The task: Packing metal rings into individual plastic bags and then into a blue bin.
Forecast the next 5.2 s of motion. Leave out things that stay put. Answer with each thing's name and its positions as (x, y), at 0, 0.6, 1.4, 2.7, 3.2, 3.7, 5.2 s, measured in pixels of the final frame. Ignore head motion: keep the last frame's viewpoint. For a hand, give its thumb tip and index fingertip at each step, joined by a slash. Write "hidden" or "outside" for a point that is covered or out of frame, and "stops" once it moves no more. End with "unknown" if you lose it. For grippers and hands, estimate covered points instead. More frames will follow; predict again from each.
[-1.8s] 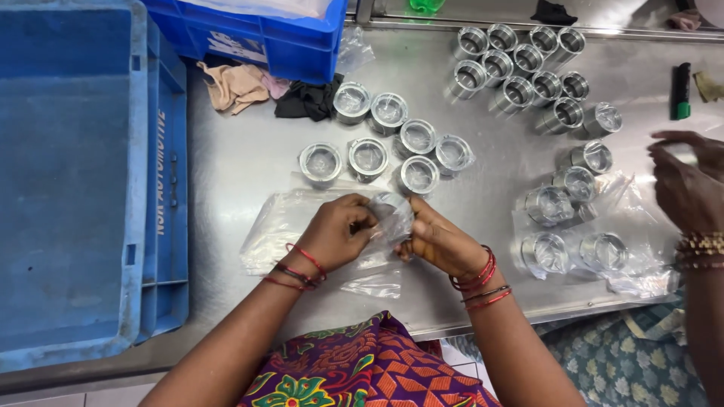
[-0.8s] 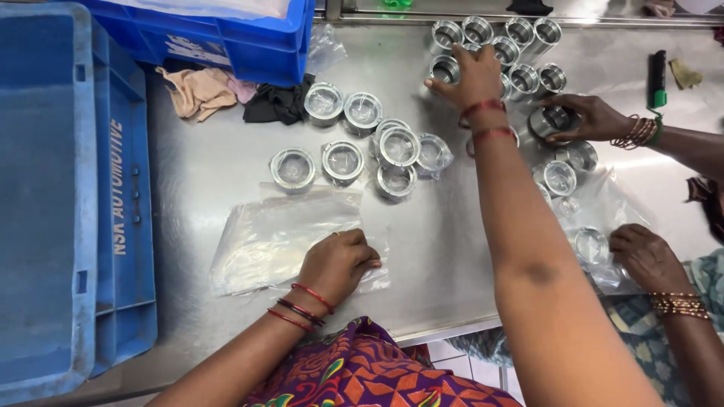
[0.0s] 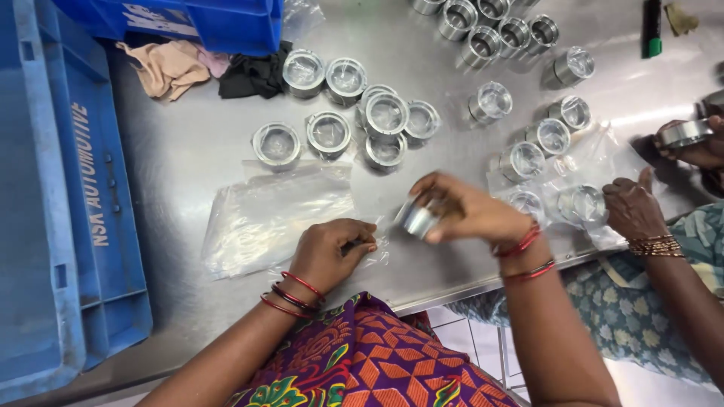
metal ring: (420, 219) (376, 229) (422, 198) hidden (421, 171) stops
metal ring: (482, 47) (482, 47) (482, 47) (414, 165) (327, 205) (327, 195) (302, 206)
clear plastic bag: (376, 243) (390, 215) hidden hidden hidden hidden hidden
clear plastic bag: hidden hidden hidden (336, 215) (319, 227) (304, 228) (294, 246)
left hand: (373, 247)/(369, 240) (368, 206)/(366, 203) (368, 236)/(366, 212) (330, 214)/(330, 209) (308, 206)/(308, 199) (275, 217)/(274, 214) (278, 208)/(278, 199)
right hand: (431, 240)/(414, 194) (368, 254)/(365, 199) (428, 202)/(427, 190) (425, 188)/(406, 141) (354, 221)/(350, 196) (346, 209)/(342, 189) (299, 235)/(287, 169)

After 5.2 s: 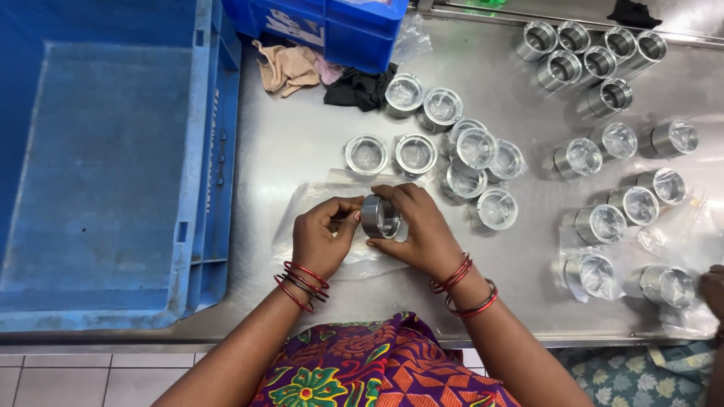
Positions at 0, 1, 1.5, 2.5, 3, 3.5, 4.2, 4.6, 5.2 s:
metal ring: (496, 209) (496, 209) (496, 209) (496, 209) (529, 186) (503, 155) (293, 173) (76, 235) (138, 240)
metal ring: (380, 216) (358, 206) (412, 211) (483, 256) (477, 247) stops
bagged metal ring: (365, 155) (365, 155) (365, 155) (365, 155) (368, 142) (321, 150) (174, 175) outside (73, 263)
bagged metal ring: (415, 155) (415, 155) (415, 155) (415, 155) (415, 155) (368, 158) (231, 165) (45, 231) (108, 253)
bagged metal ring: (505, 161) (505, 161) (505, 161) (505, 161) (505, 161) (446, 161) (283, 161) (61, 233) (145, 244)
clear plastic bag: (364, 251) (379, 230) (415, 236) hidden hidden hidden hidden hidden hidden
left hand: (358, 213)/(360, 205) (369, 190)/(369, 196) (395, 252)/(396, 240) (356, 224)/(350, 210) (378, 158)/(366, 137) (421, 167)/(438, 134) (232, 217)/(207, 134) (17, 186)/(53, 193) (95, 225)/(108, 235)
right hand: (372, 242)/(378, 179) (403, 251)/(403, 207) (409, 219)/(414, 196) (508, 287)/(502, 261) (511, 201)/(525, 177) (486, 179)/(503, 140) (251, 224)/(262, 131) (42, 206)/(39, 198) (108, 259)/(105, 202)

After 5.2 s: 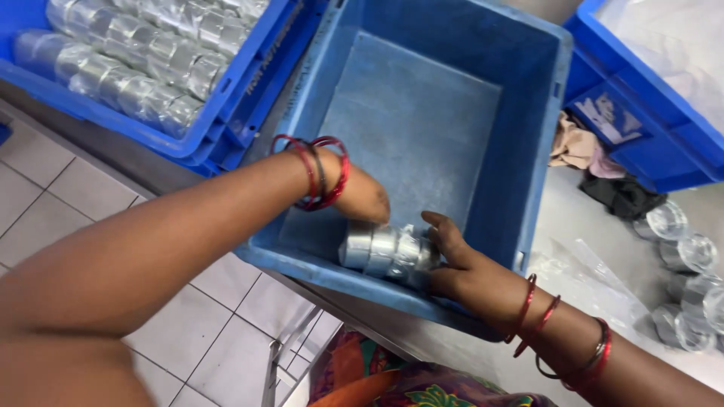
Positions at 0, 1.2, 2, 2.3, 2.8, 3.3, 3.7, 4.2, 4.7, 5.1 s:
metal ring: (713, 308) (713, 308) outside outside outside (595, 272) (441, 262) (430, 277) (456, 282) (453, 286)
bagged metal ring: (358, 246) hidden hidden hidden hidden hidden hidden hidden (297, 189) (297, 189)
bagged metal ring: (382, 251) hidden hidden hidden hidden hidden hidden hidden (324, 200) hidden
bagged metal ring: (664, 219) (664, 219) (723, 226) outside outside (458, 234) (388, 247) hidden hidden hidden
bagged metal ring: (692, 253) (692, 253) (692, 253) (709, 260) outside (485, 240) (401, 252) hidden hidden hidden
bagged metal ring: (684, 328) (684, 328) outside outside outside (542, 252) (422, 257) hidden hidden hidden
bagged metal ring: (697, 289) (697, 289) (697, 289) (716, 289) outside (512, 246) (410, 254) hidden hidden hidden
right hand: (426, 275)/(420, 214) (710, 326)/outside outside (718, 298)/outside outside (535, 302)/(625, 217) (413, 293)/(447, 223) (437, 302)/(418, 236) (515, 246)/(485, 229) (535, 264)/(525, 241)

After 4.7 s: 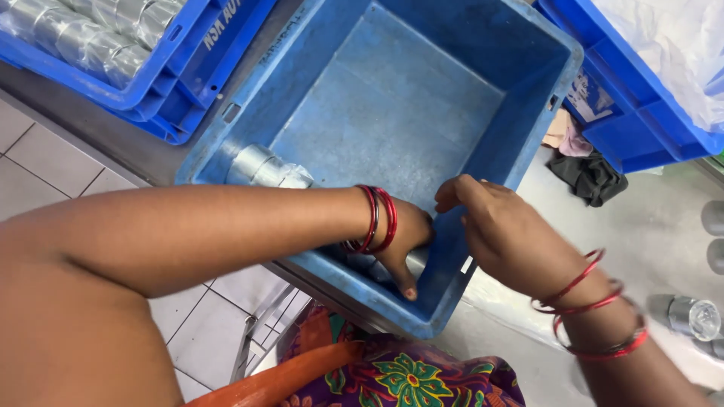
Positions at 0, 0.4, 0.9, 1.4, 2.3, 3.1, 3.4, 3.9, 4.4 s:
metal ring: (414, 262) (397, 263) hidden hidden hidden hidden hidden (412, 262) (412, 262)
metal ring: (630, 389) (630, 389) (633, 382) outside outside outside outside (435, 175) (413, 183)
bagged metal ring: (712, 323) (712, 323) (712, 323) outside hidden outside outside (357, 123) (318, 132)
bagged metal ring: outside outside outside outside outside outside outside (380, 138) (348, 148)
left hand: (403, 301)/(407, 248) (383, 284)/(413, 246) (645, 296)/(674, 275) (708, 327)/outside outside outside outside (384, 60)/(396, 106) (378, 128)/(368, 135)
right hand: (470, 225)/(440, 207) (490, 245)/(480, 221) (623, 395)/(674, 378) outside (723, 390)/outside outside outside (484, 130)/(455, 121) (438, 136)/(404, 153)

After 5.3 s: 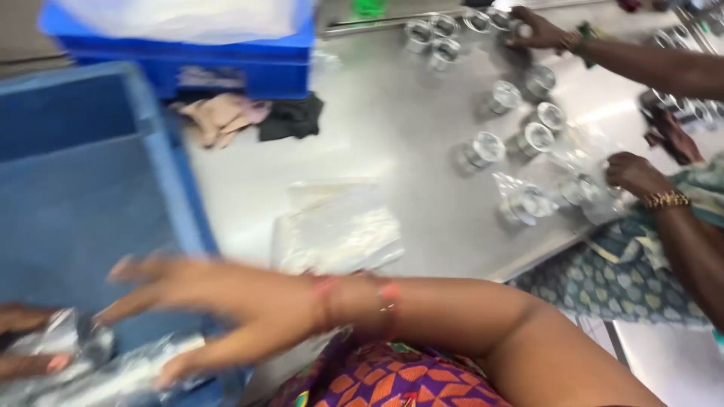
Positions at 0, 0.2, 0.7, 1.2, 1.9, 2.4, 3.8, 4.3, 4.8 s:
stack of bagged metal rings: hidden hidden hidden (537, 111) (510, 130) (260, 178) hidden hidden hidden
metal ring: (417, 34) (417, 34) (417, 34) (417, 34) (417, 34) (417, 34) (417, 34) (416, 46) (427, 178)
metal ring: (443, 26) (443, 26) (443, 26) (443, 26) (443, 26) (443, 26) (443, 26) (453, 39) (458, 161)
right hand: (183, 370)/(147, 295) (456, 132)/(468, 109) (509, 149)/(524, 133) (526, 133)/(540, 106) (506, 145)/(510, 124) (270, 207)/(258, 134) (396, 82)/(407, 56) (396, 58)/(412, 32) (616, 78)/(599, 81)

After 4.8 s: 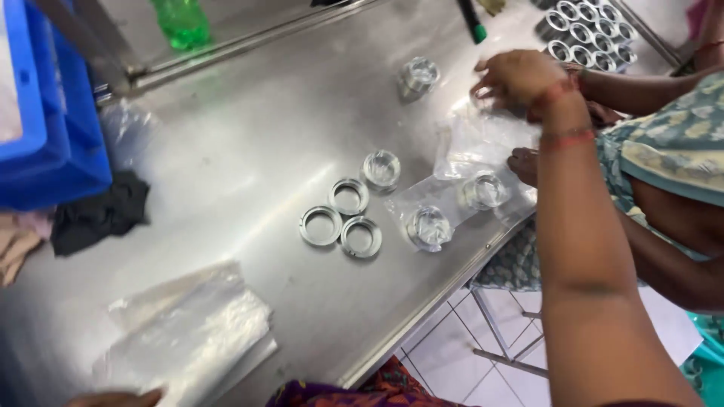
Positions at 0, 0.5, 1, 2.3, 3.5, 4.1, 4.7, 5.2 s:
metal ring: (361, 237) (361, 237) (361, 237) (351, 297) (329, 334) (330, 322) (331, 311) (163, 283)
bagged metal ring: (429, 227) (405, 244) (390, 243) (393, 250) stops
clear plastic bag: hidden hidden (253, 364) (288, 346) (302, 356) (324, 376) hidden hidden
right hand: (493, 69)/(479, 73) (403, 271)/(405, 203) (367, 290)/(379, 220) (343, 338)/(346, 297) (335, 351)/(335, 308) (288, 366)/(274, 319) (322, 331)/(324, 317) (296, 303)/(260, 292)

